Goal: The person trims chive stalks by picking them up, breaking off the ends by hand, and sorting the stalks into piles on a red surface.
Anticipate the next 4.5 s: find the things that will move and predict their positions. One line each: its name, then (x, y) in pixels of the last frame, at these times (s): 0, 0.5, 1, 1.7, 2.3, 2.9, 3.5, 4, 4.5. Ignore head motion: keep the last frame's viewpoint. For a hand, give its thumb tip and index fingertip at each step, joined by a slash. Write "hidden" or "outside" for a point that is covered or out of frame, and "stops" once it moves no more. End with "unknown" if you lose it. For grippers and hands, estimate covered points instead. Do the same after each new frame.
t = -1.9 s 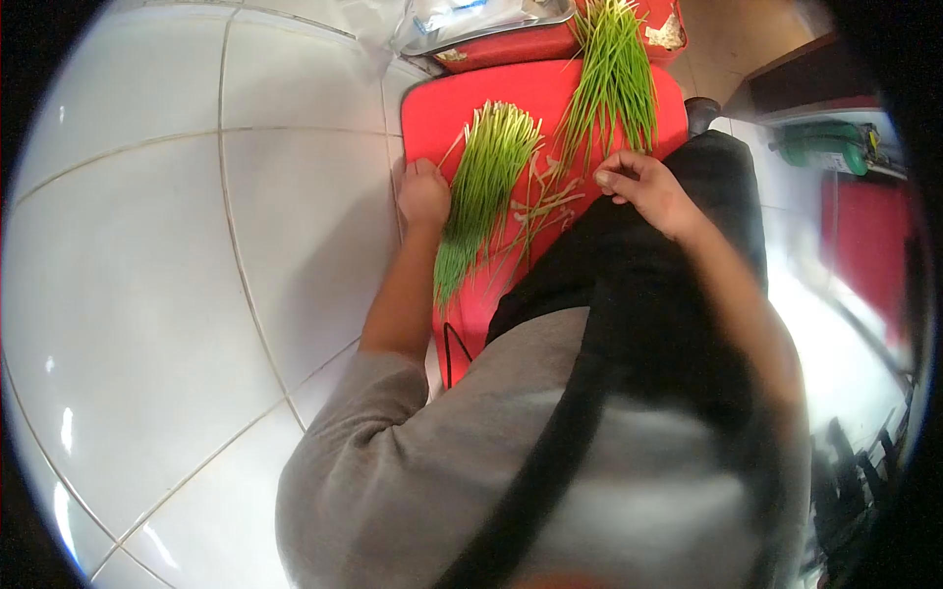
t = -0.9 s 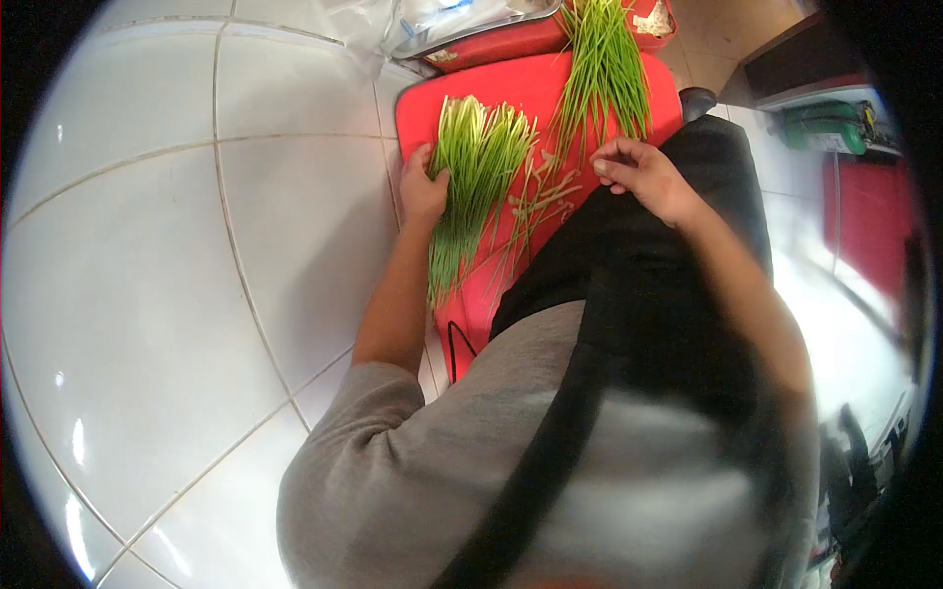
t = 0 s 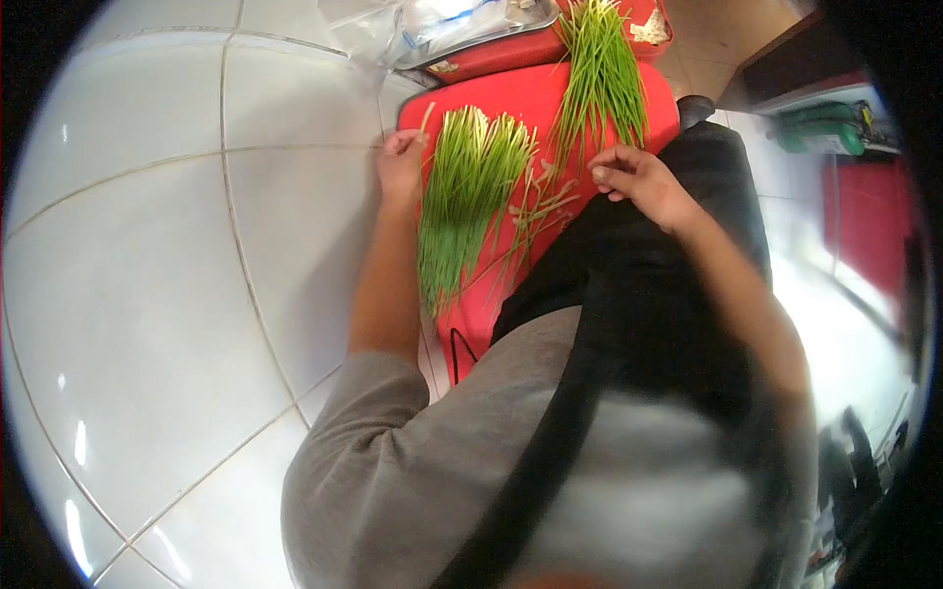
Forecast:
single chive stalk: (420, 150) (587, 171) (579, 165) (629, 75) (659, 102) (647, 107) (593, 96) hidden hidden
left hand: (422, 136)/(419, 133) (584, 172)/(583, 158) (576, 171)/(580, 174) (624, 78)/(622, 73) (650, 108)/(648, 102) (631, 112)/(632, 108) (598, 51)/(596, 47) (519, 49)/(516, 47) (452, 105)/(450, 98)
right hand: (596, 170)/(595, 173) (608, 155)/(600, 158) (682, 114)/(674, 119) (678, 95)/(668, 91) (724, 82)/(717, 83) (715, 103)/(712, 88) (727, 108)/(723, 110) (597, 176)/(582, 153) (608, 166)/(602, 150)

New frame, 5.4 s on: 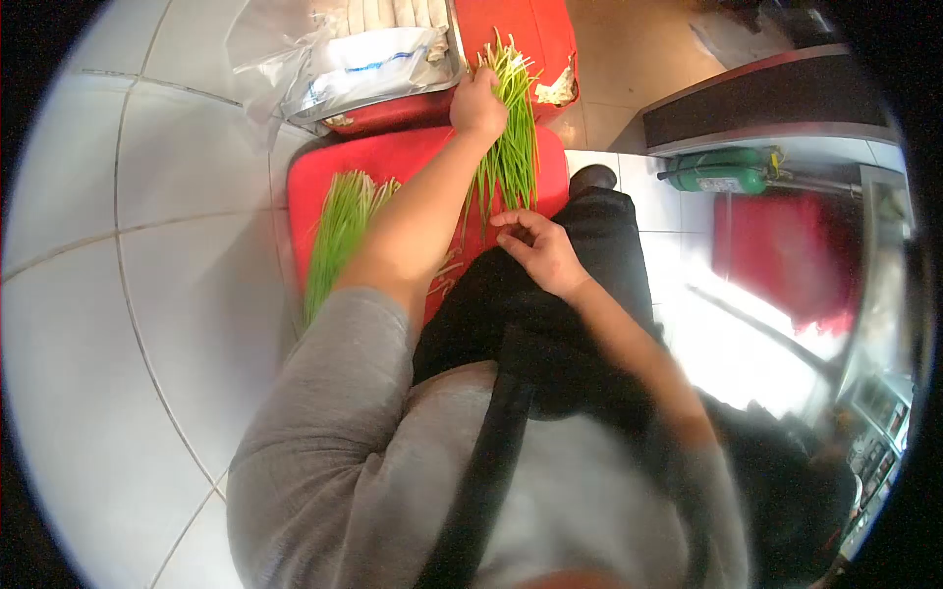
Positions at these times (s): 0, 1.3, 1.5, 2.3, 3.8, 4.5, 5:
left hand: (495, 96)/(493, 89) (549, 182)/(557, 152) (596, 309)/(631, 282) outside outside outside outside
right hand: (502, 242)/(501, 225) (635, 298)/(647, 286) (610, 352)/(614, 340) (579, 348)/(578, 337) (575, 332)/(575, 322) (579, 337)/(581, 332) (587, 330)/(586, 327)

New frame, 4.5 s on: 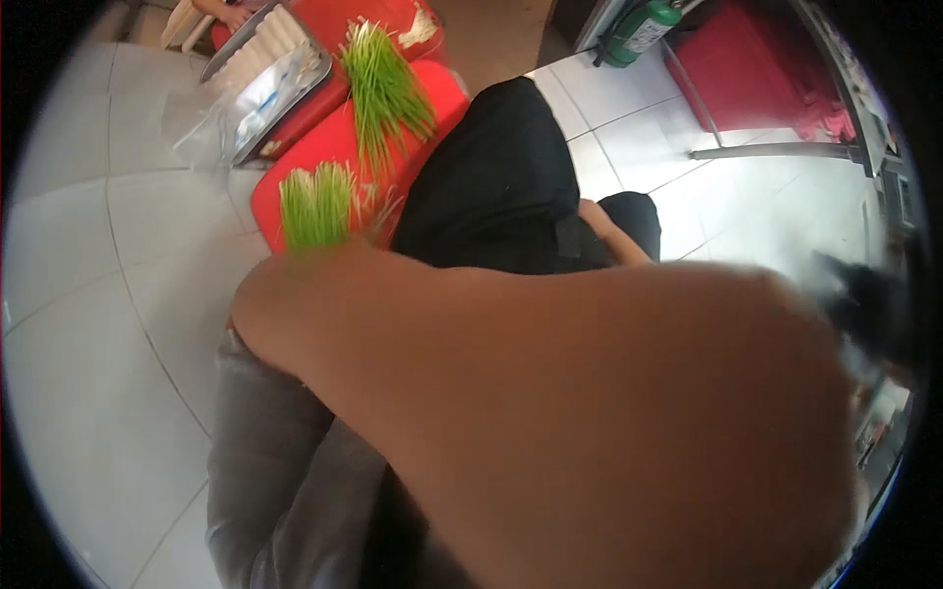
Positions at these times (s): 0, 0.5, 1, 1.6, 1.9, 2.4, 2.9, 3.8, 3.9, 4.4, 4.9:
bunch of green chives: (317, 214) (317, 214) (317, 214) (317, 214) (317, 214) (310, 236) (306, 242) (305, 221) stops
left hand: (639, 491)/(656, 470) (596, 472)/(606, 450) (302, 243)/(284, 243) (283, 203)/(277, 207) (269, 204)/(269, 206) (292, 201)/(284, 189) (282, 199)/(285, 193) (278, 203)/(274, 199) (272, 200)/(261, 191) (500, 183)/(498, 124) (562, 119)/(551, 98)
right hand: (569, 225)/(571, 221) (565, 210)/(566, 209) (391, 114)/(407, 110) (390, 153)/(388, 149) (389, 152)/(387, 148) (392, 156)/(392, 150) (395, 159)/(394, 151) (387, 158)/(391, 151) (389, 148)/(398, 146) (551, 147)/(559, 124) (610, 211)/(619, 188)

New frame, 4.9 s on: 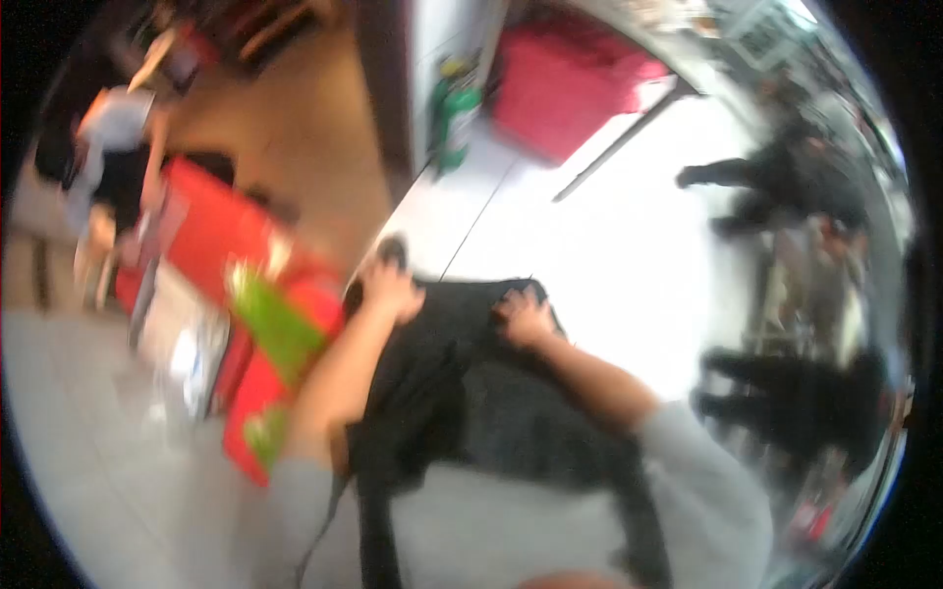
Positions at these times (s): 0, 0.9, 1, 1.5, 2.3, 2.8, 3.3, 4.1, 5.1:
single chive stalk: hidden hidden hidden hidden hidden hidden (243, 464) (292, 421) (270, 423)
left hand: (422, 287)/(405, 270) (413, 323)/(402, 287) (434, 369)/(442, 338) (273, 434)/(266, 427) (256, 447)/(250, 452) (261, 451)/(254, 454) (241, 459)/(240, 454) (294, 421)/(296, 417) (262, 417)/(269, 412)
right hand: (502, 331)/(500, 305) (499, 337)/(504, 316) (502, 336)/(507, 315) (510, 306)/(507, 290) (326, 403)/(318, 394) (325, 394)/(318, 382) (323, 393)/(315, 382) (299, 400)/(286, 400) (279, 416)/(286, 414)

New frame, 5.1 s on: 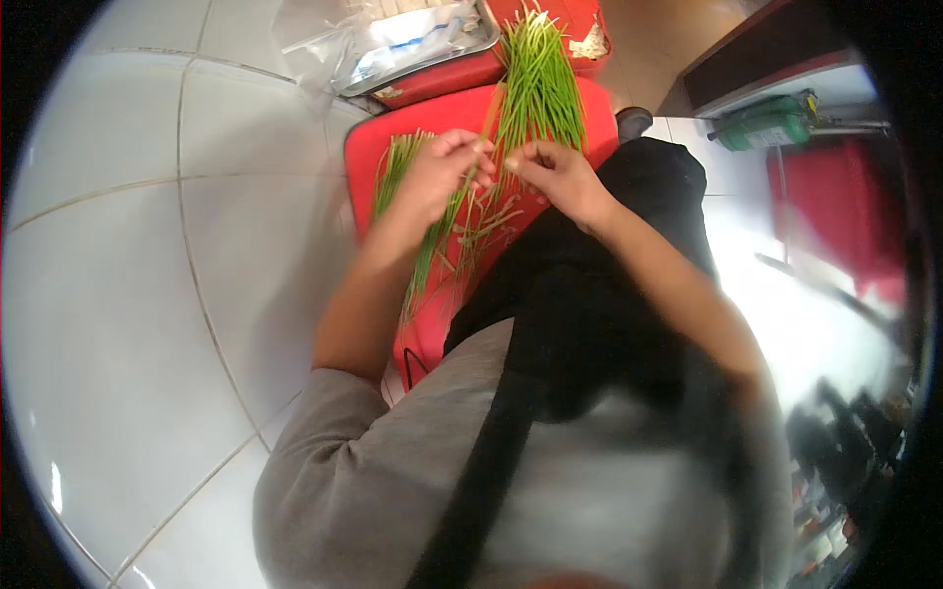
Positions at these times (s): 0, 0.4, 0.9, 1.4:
single chive stalk: (477, 159) (537, 168) (598, 152) (725, 136)
left hand: (479, 145)/(488, 147) (536, 175)/(538, 179) (581, 165)/(578, 172) (493, 190)/(480, 191)
right hand: (512, 164)/(512, 169) (544, 143)/(532, 155) (601, 158)/(592, 164) (740, 131)/(731, 131)

